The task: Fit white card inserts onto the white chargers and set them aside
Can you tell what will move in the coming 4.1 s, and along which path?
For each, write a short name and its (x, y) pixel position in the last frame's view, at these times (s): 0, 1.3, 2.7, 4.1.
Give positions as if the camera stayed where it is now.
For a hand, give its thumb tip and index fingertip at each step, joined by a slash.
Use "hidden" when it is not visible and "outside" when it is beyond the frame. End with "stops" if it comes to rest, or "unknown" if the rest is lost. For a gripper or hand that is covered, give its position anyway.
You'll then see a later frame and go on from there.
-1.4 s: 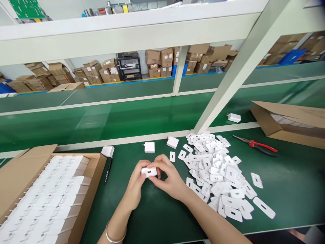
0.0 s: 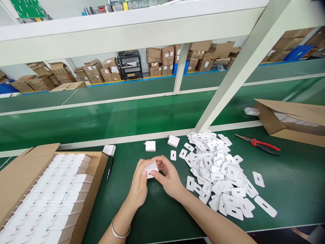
white charger: (151, 168) (150, 169) (76, 164) hidden
white charger: (150, 146) (150, 146) (150, 146) (151, 171)
white slotted card insert: (173, 155) (173, 155) (157, 161) (163, 152)
left hand: (145, 170)/(154, 163) (144, 167)/(154, 165) (92, 162)/(86, 162) (142, 166)/(159, 166)
right hand: (151, 171)/(152, 163) (151, 169)/(151, 164) (156, 170)/(154, 162) (166, 157)/(164, 152)

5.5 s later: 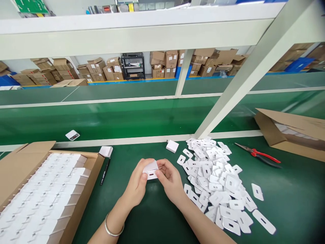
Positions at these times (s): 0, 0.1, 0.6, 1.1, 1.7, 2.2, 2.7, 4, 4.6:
white charger: (151, 169) (150, 168) (151, 170) (152, 169) (152, 169) (153, 166) (159, 159) (151, 171) (151, 172)
white slotted card insert: (152, 175) (151, 174) (152, 173) (153, 173) (152, 172) (154, 168) (162, 159) (151, 175) (151, 176)
white charger: (73, 136) (73, 136) (73, 136) (73, 136) (73, 136) (73, 136) (144, 136) (144, 154) (144, 154)
left hand: (146, 172)/(154, 162) (146, 171)/(154, 164) (147, 170)/(155, 164) (148, 171)/(156, 163) (147, 168)/(156, 163) (145, 160)/(154, 155) (144, 137)/(144, 133) (147, 171)/(156, 168) (146, 173)/(155, 169)
right hand: (155, 169)/(155, 167) (155, 169)/(154, 167) (156, 168)/(150, 161) (157, 167)/(150, 160) (157, 166)/(151, 160) (160, 162)/(153, 160) (169, 156)/(160, 155) (156, 169)/(151, 163) (151, 174)/(150, 167)

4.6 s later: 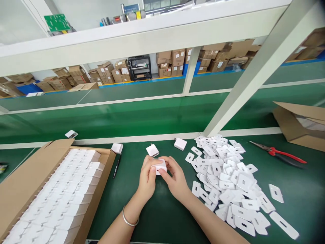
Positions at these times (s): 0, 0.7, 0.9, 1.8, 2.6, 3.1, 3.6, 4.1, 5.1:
white charger: (159, 167) (102, 155) (99, 157) hidden hidden hidden hidden hidden hidden
white charger: (152, 150) (152, 150) (152, 150) (155, 151) (157, 166) (159, 167) (150, 160) (146, 162) (157, 165)
white slotted card insert: hidden hidden hidden (167, 166) (161, 167) (161, 167) (150, 159) (145, 163) (157, 166)
white charger: (72, 134) (72, 134) (72, 134) (72, 134) (72, 134) (72, 134) (72, 134) (155, 133) (161, 148)
left hand: (155, 168)/(163, 165) (110, 156)/(106, 150) (103, 157)/(101, 155) (156, 155)/(158, 148) (154, 159)/(162, 166) (157, 162)/(163, 169) (145, 157)/(153, 157) (137, 158)/(149, 157) (158, 172)/(161, 159)
right hand: (159, 169)/(158, 162) (161, 167)/(160, 156) (163, 170)/(163, 159) (170, 175)/(165, 164) (162, 170)/(157, 165) (161, 171)/(156, 164) (160, 145)/(160, 138) (159, 137)/(161, 133) (160, 162)/(158, 158)

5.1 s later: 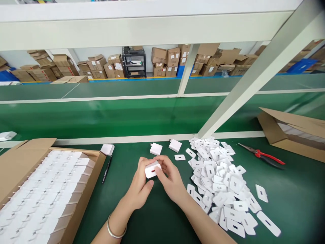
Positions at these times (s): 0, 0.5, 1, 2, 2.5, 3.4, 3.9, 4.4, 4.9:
white charger: (152, 169) (153, 169) (153, 171) (153, 165) (155, 168) (153, 174) (155, 174) stops
white slotted card insert: (153, 171) (153, 171) (153, 171) (219, 87) hidden hidden hidden hidden hidden
white slotted card insert: (180, 157) (180, 157) (180, 157) (180, 157) (180, 157) (163, 173) (155, 176) stops
left hand: (154, 178)/(157, 162) (154, 180)/(156, 164) (153, 177)/(157, 166) (154, 177)/(156, 165) (153, 176)/(157, 166) (147, 175)/(158, 171) (148, 173)/(158, 169) stops
right hand: (155, 167)/(153, 162) (156, 168)/(153, 160) (156, 169)/(150, 165) (231, 92)/(227, 95) (265, 29)/(242, 34) (166, 179)/(161, 171) (158, 186)/(155, 163) (170, 166)/(155, 166) (160, 173)/(155, 166)

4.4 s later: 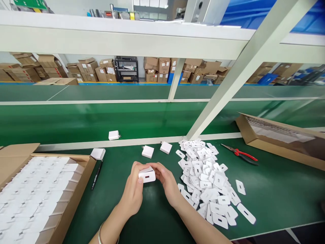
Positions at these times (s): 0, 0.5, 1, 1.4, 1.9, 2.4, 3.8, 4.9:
white charger: (147, 174) (148, 174) (154, 166) (153, 168) (147, 174) (144, 176) (143, 179) (144, 181)
white slotted card insert: (147, 177) (149, 176) (155, 169) (153, 172) (148, 179) (145, 181) (144, 186) (145, 188)
white charger: (114, 135) (114, 135) (139, 133) (132, 155) stops
left hand: (141, 176)/(150, 169) (139, 176)/(151, 169) (141, 135)/(141, 129) (140, 163)/(142, 151) (142, 177)/(151, 170) (142, 178)/(149, 174) (138, 184)/(149, 176) (139, 187)/(148, 176)
right hand: (160, 166)/(146, 167) (151, 173)/(147, 167) (158, 166)/(155, 161) (156, 170)/(154, 162) (150, 176)/(148, 167) (144, 183)/(145, 171) (144, 184)/(144, 172) (149, 186)/(145, 173)

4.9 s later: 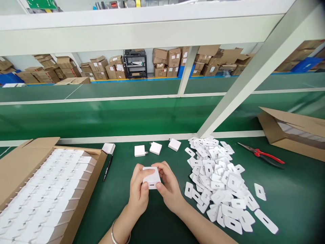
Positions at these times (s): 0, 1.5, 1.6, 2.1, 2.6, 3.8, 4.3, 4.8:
white charger: (151, 177) (151, 171) (151, 171) (80, 157) (89, 154) (92, 156) hidden hidden
left hand: (146, 183)/(155, 172) (141, 166)/(148, 154) (142, 168)/(151, 157) (86, 155)/(74, 148) (93, 154)/(85, 148) (89, 165)/(97, 156) (90, 165)/(98, 157) (94, 156)/(99, 148)
right hand: (155, 183)/(152, 169) (159, 176)/(155, 162) (158, 178)/(154, 162) (159, 170)/(156, 163) (157, 169)/(155, 163) (153, 176)/(151, 170) (153, 176)/(151, 171) (171, 164)/(169, 157)

